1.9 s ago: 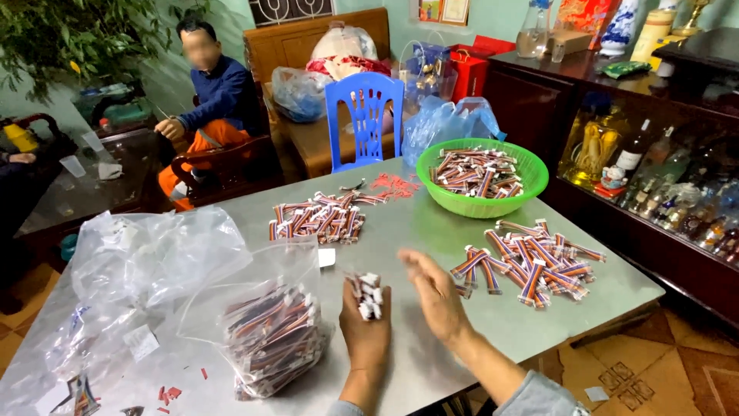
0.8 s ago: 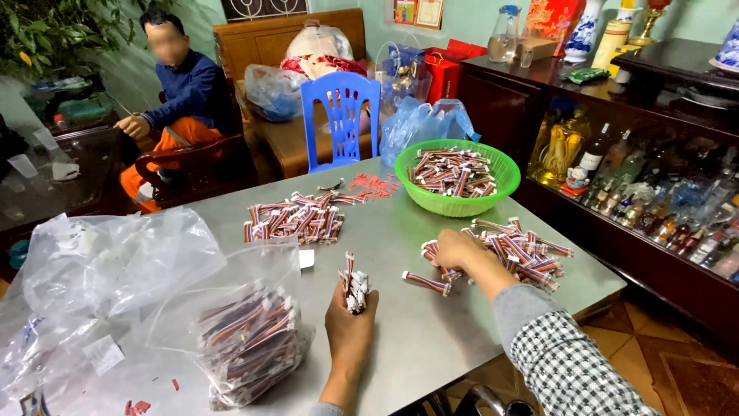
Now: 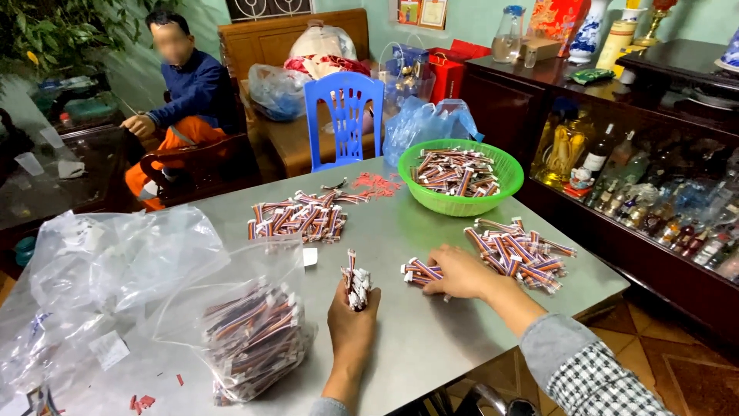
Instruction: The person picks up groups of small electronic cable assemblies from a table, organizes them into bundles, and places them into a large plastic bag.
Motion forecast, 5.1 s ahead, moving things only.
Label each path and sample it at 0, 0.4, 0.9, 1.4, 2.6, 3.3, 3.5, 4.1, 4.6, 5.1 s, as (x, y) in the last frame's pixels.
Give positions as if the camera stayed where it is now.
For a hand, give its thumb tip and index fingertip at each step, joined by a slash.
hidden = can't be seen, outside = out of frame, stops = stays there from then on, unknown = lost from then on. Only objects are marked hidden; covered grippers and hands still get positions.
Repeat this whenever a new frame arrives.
bundle of ribbon cables: (357, 288) (353, 288) (361, 290) (378, 294) (370, 298) (376, 305) (379, 310) (221, 240) (254, 268) (269, 276)
left hand: (374, 292)/(370, 288) (376, 288)/(372, 287) (391, 284)/(383, 276) (395, 302)/(391, 296) (391, 300)/(384, 292) (398, 310)/(388, 299) (389, 306)/(394, 297) (259, 271)/(252, 235) (261, 301)/(251, 290) (253, 310)/(253, 299)
right hand: (424, 292)/(431, 268) (428, 288)/(432, 277) (388, 299)/(377, 293) (368, 325)/(358, 250) (421, 263)/(420, 255) (408, 271)/(396, 254) (368, 331)/(353, 276) (322, 276)/(301, 236) (293, 274)/(294, 267) (291, 279)/(299, 288)

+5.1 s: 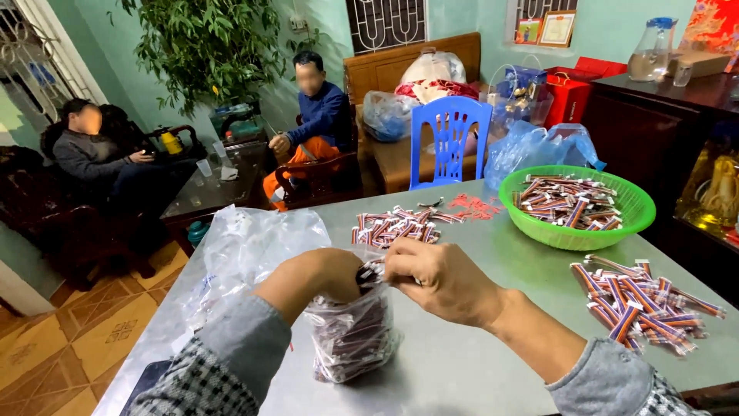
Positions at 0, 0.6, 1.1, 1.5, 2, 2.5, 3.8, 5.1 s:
bundle of ribbon cables: (368, 275) (368, 286) (362, 282) (364, 281) (356, 285) (366, 284) (369, 284) hidden
left hand: (353, 300)/(353, 292) (349, 300)/(352, 286) (342, 281)/(342, 278) (355, 283)/(354, 284) (337, 283)/(348, 278) (345, 299)/(351, 303) (337, 304)/(355, 310) (375, 292)/(374, 291)

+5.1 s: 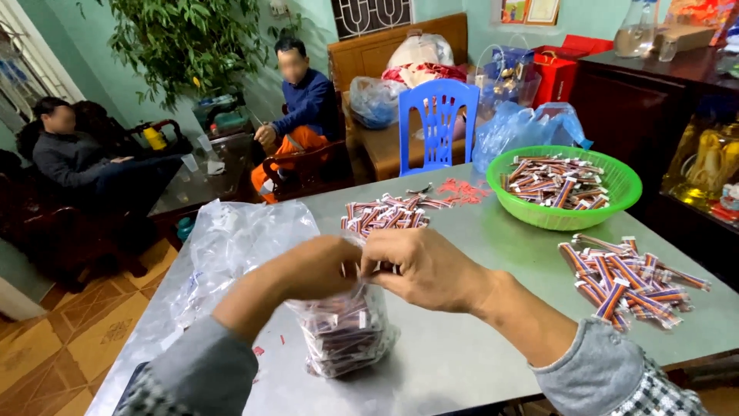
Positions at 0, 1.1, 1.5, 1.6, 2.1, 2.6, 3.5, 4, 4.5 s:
loose pile of ribbon cables: (626, 281) (614, 272) (555, 272) (536, 274) (511, 275) (505, 284) stops
right hand: (371, 276)/(368, 277) (574, 271)/(613, 230) (520, 291)/(524, 242) (507, 298)/(502, 244) (517, 287)/(545, 276) (517, 308)/(538, 292) (505, 284)/(519, 264) (507, 284)/(510, 260) (520, 247)/(515, 251)

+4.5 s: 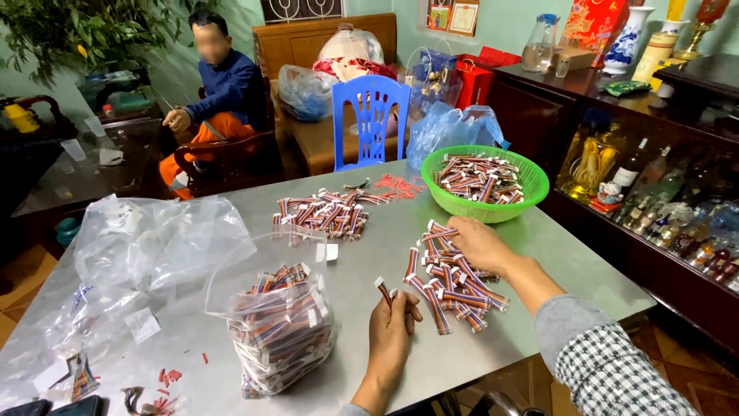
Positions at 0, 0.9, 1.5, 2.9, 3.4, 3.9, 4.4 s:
bundle of ribbon cables: (387, 294) (373, 294) (387, 285) (372, 282) (384, 295) stops
left hand: (399, 293)/(416, 304) (367, 279)/(387, 287) (395, 289)/(402, 298) (381, 277)/(396, 292) (380, 282)/(398, 297) (383, 283)/(404, 293) (395, 280)/(392, 302)
right hand: (456, 239)/(452, 243) (409, 288)/(402, 270) (405, 234)/(421, 231) (398, 305)/(383, 291) (456, 286)/(482, 259) (455, 269)/(463, 260) (478, 227)/(484, 236)

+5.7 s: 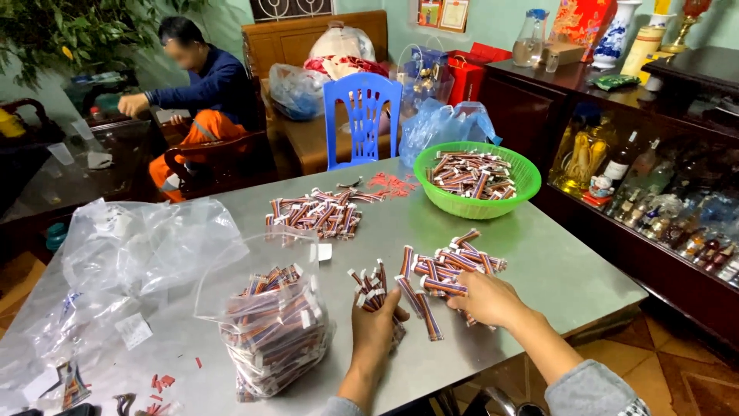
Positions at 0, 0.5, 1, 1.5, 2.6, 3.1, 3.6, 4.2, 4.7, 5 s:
bundle of ribbon cables: (375, 296) (378, 295) (373, 295) (384, 289) (362, 296) (361, 298) (361, 297) (370, 295) (387, 307) (389, 305)
left hand: (397, 288)/(398, 298) (397, 287)/(398, 281) (389, 281)/(399, 285) (405, 284)/(406, 292) (383, 285)/(390, 293) (384, 294)/(387, 295) (381, 292)/(381, 285) (397, 291)/(389, 285) (406, 316)/(397, 290) (415, 314)/(397, 289)
right hand: (451, 301)/(463, 295) (465, 259)/(469, 267) (431, 281)/(420, 276) (405, 298)/(394, 290) (420, 317)/(443, 314) (410, 298)/(424, 304) (407, 297)/(423, 292) (404, 307)/(401, 311) (379, 312)/(368, 269) (392, 276)/(382, 267)

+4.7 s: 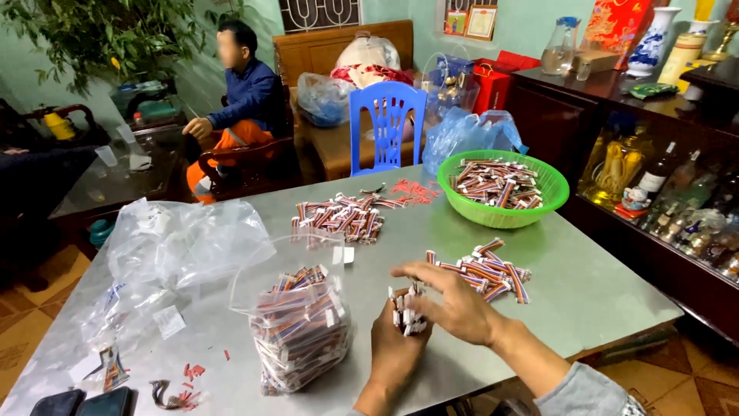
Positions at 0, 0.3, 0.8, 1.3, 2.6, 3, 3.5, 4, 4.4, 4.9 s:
clear zip bag of cables: (299, 324) (299, 324) (299, 324) (299, 324) (299, 324) (315, 335) (316, 326) (316, 329) (313, 322) (295, 321)
bundle of ribbon cables: (408, 312) (410, 310) (413, 313) (407, 311) (331, 276) (305, 243) (307, 277) hidden hidden hidden
left hand: (426, 321)/(418, 296) (435, 320)/(418, 294) (433, 320)/(424, 306) (432, 318)/(421, 298) (351, 290)/(348, 254) (327, 271)/(308, 260) (289, 291)/(291, 279) (307, 289)/(305, 285) (310, 255)/(301, 275) (435, 327)/(423, 327)
right hand: (400, 315)/(390, 273) (414, 281)/(404, 272) (430, 258)/(418, 257) (423, 283)/(413, 281) (438, 261)/(426, 272) (353, 237)/(350, 238) (338, 243)/(338, 251) (335, 246)/(333, 247) (455, 281)/(482, 242) (459, 281)/(477, 251)

